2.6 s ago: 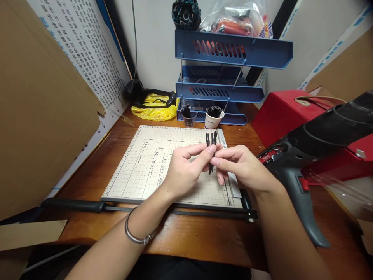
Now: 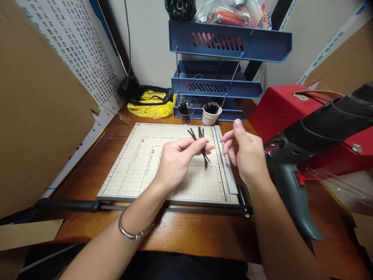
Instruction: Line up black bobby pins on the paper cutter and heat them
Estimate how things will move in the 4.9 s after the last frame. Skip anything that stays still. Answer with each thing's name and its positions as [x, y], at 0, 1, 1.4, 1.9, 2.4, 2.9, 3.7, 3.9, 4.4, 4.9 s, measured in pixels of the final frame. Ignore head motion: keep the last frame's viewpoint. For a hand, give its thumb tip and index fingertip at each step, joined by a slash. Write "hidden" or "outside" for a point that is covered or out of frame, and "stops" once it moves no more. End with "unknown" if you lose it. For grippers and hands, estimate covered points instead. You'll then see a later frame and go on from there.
bunch of black bobby pins: [202, 147] [242, 186] [254, 197] [276, 225] [206, 148] [204, 136] [252, 187] [258, 190] [266, 195] [213, 139]
left hand: [211, 140]/[213, 148] [249, 194]/[245, 202] [253, 201]/[257, 201] [264, 217]/[271, 211] [213, 148]/[218, 145] [216, 144]/[219, 148] [250, 193]/[238, 206] [260, 203]/[240, 220] [259, 201]/[240, 219] [215, 149]/[217, 168]
right hand: [233, 119]/[219, 143] [230, 116]/[218, 138] [234, 122]/[221, 137] [237, 126]/[229, 135] [219, 133]/[206, 148] [197, 159]/[192, 167] [210, 134]/[206, 139] [213, 133]/[209, 138] [214, 132]/[211, 137] [212, 146]/[205, 155]

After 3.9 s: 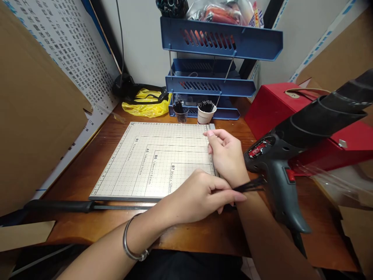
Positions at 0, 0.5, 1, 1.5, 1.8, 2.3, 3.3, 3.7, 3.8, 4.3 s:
bunch of black bobby pins: [248, 186] [255, 191] [205, 137] [210, 144] [199, 152] [199, 153] [202, 156] [201, 159] stops
left hand: [250, 198]/[231, 215] [249, 197]/[231, 215] [207, 147]/[209, 166] [204, 143]/[201, 147] [204, 146]/[201, 151] [206, 149]/[202, 147] [200, 143]/[201, 152] [197, 140]/[197, 154] [197, 140]/[197, 155] [196, 141]/[198, 152]
right hand: [206, 131]/[203, 136] [207, 131]/[204, 135] [203, 143]/[197, 153] [203, 146]/[205, 160] [193, 158]/[202, 171] [192, 163]/[191, 164] [194, 163]/[196, 170] [193, 166]/[197, 174] [193, 168]/[198, 174] [190, 172]/[199, 173]

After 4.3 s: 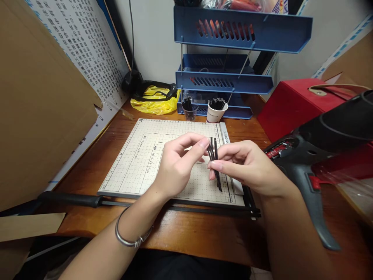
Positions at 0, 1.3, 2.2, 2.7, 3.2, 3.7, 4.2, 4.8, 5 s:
left hand: [211, 140]/[211, 152] [220, 145]/[219, 149] [219, 148]/[212, 131] [220, 148]/[212, 132] [219, 147]/[214, 139] [211, 141]/[211, 134] [210, 140]/[213, 135] [214, 142]/[212, 134] [218, 146]/[214, 133]
right hand: [204, 173]/[212, 175] [205, 165]/[207, 174] [208, 162]/[206, 171] [208, 162]/[203, 169] [203, 173]/[202, 181] [204, 166]/[203, 171] [204, 166]/[204, 172] [205, 170]/[206, 170] [204, 169]/[205, 171]

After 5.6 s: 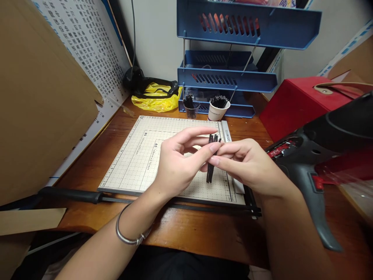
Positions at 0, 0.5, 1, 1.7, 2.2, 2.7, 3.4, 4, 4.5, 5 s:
bunch of black bobby pins: [212, 157] [211, 158] [213, 159] [212, 152] [212, 158] [213, 158] [218, 145] [228, 125] [216, 105] [219, 88]
left hand: [225, 145]/[219, 133] [223, 145]/[218, 138] [222, 145]/[219, 132] [224, 148]/[217, 134] [227, 146]/[216, 131] [227, 148]/[216, 130] [221, 136]/[214, 129] [219, 138]/[213, 137] [209, 107]/[207, 109] [213, 84]/[217, 88]
right hand: [205, 166]/[202, 167] [205, 161]/[209, 172] [206, 164]/[202, 168] [204, 161]/[199, 154] [205, 162]/[200, 162] [205, 160]/[199, 164] [212, 148]/[212, 157] [226, 122]/[219, 126] [279, 108]/[242, 127] [258, 117]/[234, 129]

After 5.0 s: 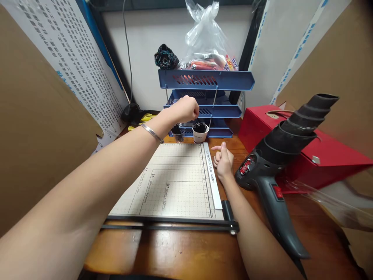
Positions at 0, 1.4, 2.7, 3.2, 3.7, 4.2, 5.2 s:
bunch of black bobby pins: [197, 119] [208, 113] hidden hidden hidden hidden hidden
clear plastic cup of bobby pins: [178, 134] [178, 134] [175, 129] [179, 152] [182, 161] [186, 166] [186, 162]
left hand: [191, 117]/[195, 119] [202, 115]/[204, 115] [171, 129]/[172, 133] [170, 151]/[171, 159] [172, 152]/[175, 151] [175, 157]/[178, 153] [139, 136]/[144, 137]
right hand: [226, 141]/[213, 150] [217, 140]/[211, 150] [212, 141]/[208, 152] [192, 173]/[189, 148] [176, 173]/[179, 157] [174, 175]/[178, 157] [176, 171]/[181, 160]

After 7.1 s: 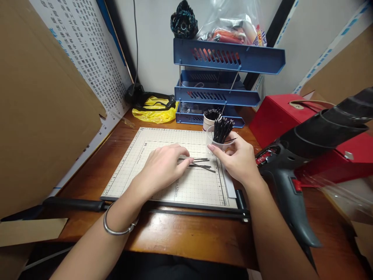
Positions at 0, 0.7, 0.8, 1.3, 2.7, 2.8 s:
clear plastic cup of bobby pins: [220, 138] [187, 127] [183, 120] [182, 117] [184, 120] [184, 120]
small bunch of black bobby pins: [200, 164] [197, 164] [197, 164] [197, 164] [208, 166] [207, 166]
left hand: [193, 159]/[190, 159] [198, 130]/[187, 123] [192, 121]/[181, 116] [189, 117]/[181, 115] [204, 167]/[202, 168] [203, 167]/[201, 168]
right hand: [208, 146]/[215, 142] [205, 151]/[209, 132] [213, 144]/[214, 134] [220, 140]/[219, 140] [211, 163]/[206, 165] [211, 163]/[206, 166]

